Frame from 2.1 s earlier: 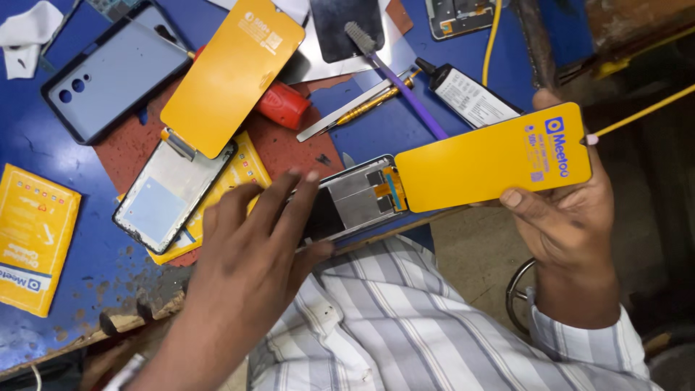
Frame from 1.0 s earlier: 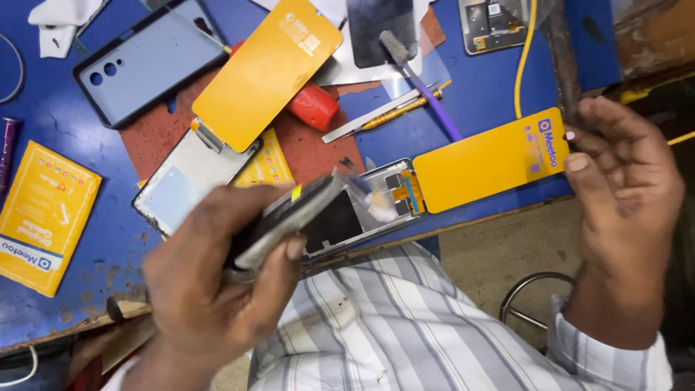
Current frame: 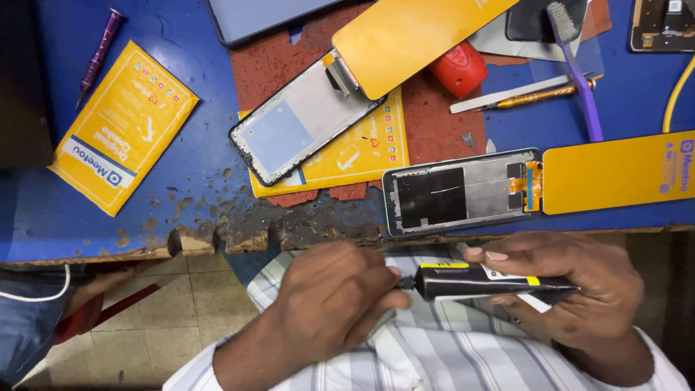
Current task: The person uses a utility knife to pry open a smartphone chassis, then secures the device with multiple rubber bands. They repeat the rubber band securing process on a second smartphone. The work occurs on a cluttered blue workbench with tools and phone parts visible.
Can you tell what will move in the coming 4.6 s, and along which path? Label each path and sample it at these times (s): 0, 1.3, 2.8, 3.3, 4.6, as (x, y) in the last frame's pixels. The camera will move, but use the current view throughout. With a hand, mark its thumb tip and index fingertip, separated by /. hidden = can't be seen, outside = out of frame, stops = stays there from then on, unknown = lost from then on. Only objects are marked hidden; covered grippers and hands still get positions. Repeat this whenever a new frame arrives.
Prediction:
black and white glue tube: (483, 282) (449, 210) (457, 211) (469, 211) (520, 210)
left hand: (418, 305)/(396, 274) (432, 251)/(397, 248) (438, 252)/(408, 235) (442, 252)/(407, 238) (435, 255)/(398, 244)
right hand: (481, 296)/(493, 258) (447, 216)/(455, 195) (452, 216)/(466, 195) (460, 218)/(477, 195) (512, 210)/(535, 193)

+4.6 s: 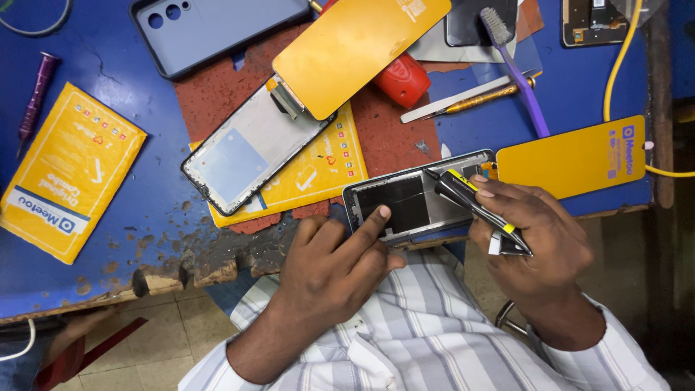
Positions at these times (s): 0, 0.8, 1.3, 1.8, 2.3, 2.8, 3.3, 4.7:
black and white glue tube: (481, 210) (516, 203) (538, 202) (529, 206) (538, 225) (417, 221) (411, 222) (419, 239)
left hand: (404, 264)/(367, 258) (402, 262)/(366, 258) (402, 264)/(365, 262) (403, 265)/(370, 256) (396, 272)/(370, 257) (347, 270)/(319, 238) (372, 253)/(330, 224) (373, 253)/(331, 224)
right hand: (473, 211)/(491, 194) (505, 198)/(525, 183) (529, 195)/(549, 185) (524, 208)/(549, 191) (521, 215)/(558, 198) (410, 225)/(419, 203) (403, 224)/(413, 203) (407, 244)/(419, 221)

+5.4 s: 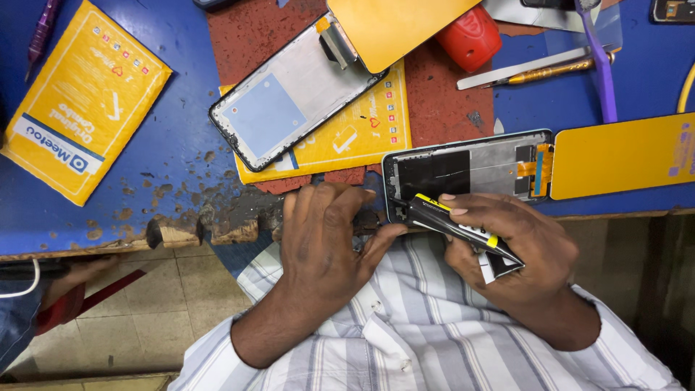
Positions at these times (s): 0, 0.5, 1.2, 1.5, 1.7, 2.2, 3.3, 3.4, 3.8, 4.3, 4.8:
black and white glue tube: (462, 229) (462, 234) (464, 241) (466, 238) (468, 233) (468, 213) (525, 206) (535, 205) (568, 203) (597, 200) (596, 201)
left hand: (404, 230)/(364, 194) (404, 228)/(365, 195) (405, 226)/(371, 193) (406, 227)/(372, 193) (406, 226)/(375, 192) (408, 229)/(377, 189) (400, 241)/(421, 194) (400, 244)/(420, 194) (404, 238)/(419, 194) stops
right hand: (450, 232)/(461, 207) (451, 235)/(461, 213) (455, 245)/(460, 219) (455, 247)/(460, 219) (457, 241)/(461, 214) (472, 237)/(458, 196) (533, 232)/(515, 189) (540, 228)/(523, 188) (569, 226)/(557, 189) (603, 215)/(596, 186) (606, 237)/(579, 184)

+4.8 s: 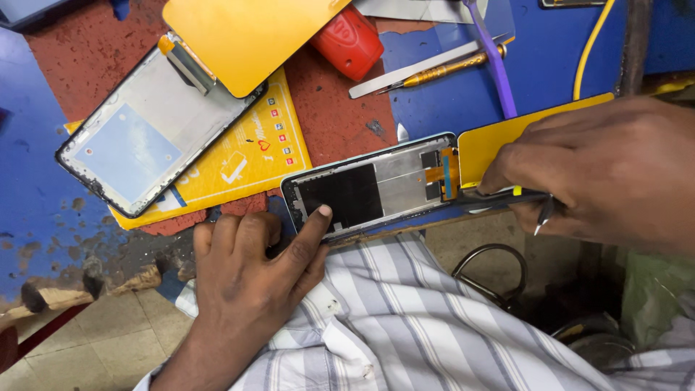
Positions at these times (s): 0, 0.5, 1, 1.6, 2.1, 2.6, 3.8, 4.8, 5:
black and white glue tube: (504, 194) (679, 207) outside outside (631, 177) (542, 175) (531, 168) (531, 155) (528, 154)
yellow-backed Meetoo replacement screen: (521, 130) (521, 130) (521, 130) (596, 151) (425, 217) (377, 232) stops
left hand: (323, 252)/(327, 213) (272, 261)/(267, 224) (535, 101)/(547, 92) (520, 171)/(599, 100) (455, 246)/(439, 145) (409, 259)/(371, 181) stops
right hand: (515, 229)/(488, 179) (577, 214)/(603, 162) (669, 207)/outside (668, 213)/outside (619, 176)/outside (534, 174)/(612, 142) (521, 170)/(601, 133) (522, 163)/(593, 129) (520, 163)/(592, 132)

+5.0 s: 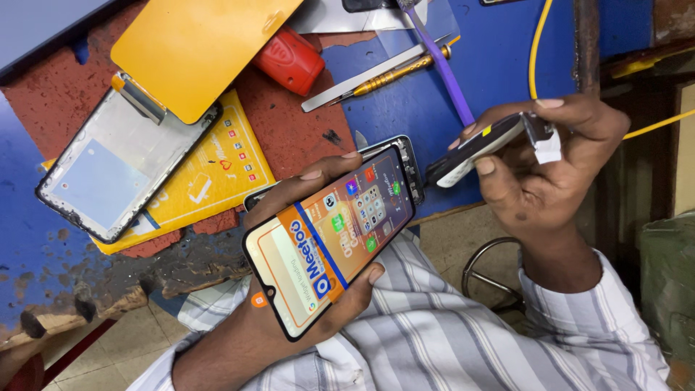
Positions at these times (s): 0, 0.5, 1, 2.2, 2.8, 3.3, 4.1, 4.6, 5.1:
black and white glue tube: (484, 146) (486, 142) (485, 137) (487, 132) (488, 126) (485, 125) (487, 112) (491, 102) (490, 100)
right hand: (478, 155)/(541, 118) (479, 149)/(545, 111) (478, 144)/(542, 112) (480, 139)/(552, 103) (480, 135)/(551, 99) (480, 132)/(553, 97) (481, 119)/(557, 80) (479, 116)/(559, 75) (482, 110)/(559, 72)

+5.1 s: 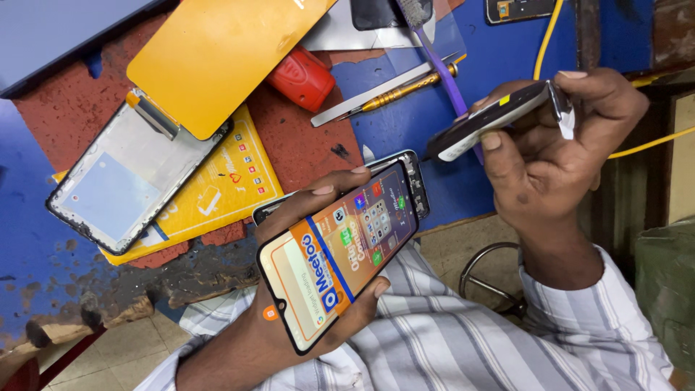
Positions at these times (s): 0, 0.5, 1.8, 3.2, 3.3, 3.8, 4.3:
black and white glue tube: (494, 119) (490, 120) (498, 136) (516, 66) stops
right hand: (486, 128)/(562, 95) (483, 130)/(561, 96) (487, 143)/(564, 116) (452, 184)/(415, 167) (456, 199)/(423, 183) (475, 235)/(457, 213) (464, 239)/(462, 213)

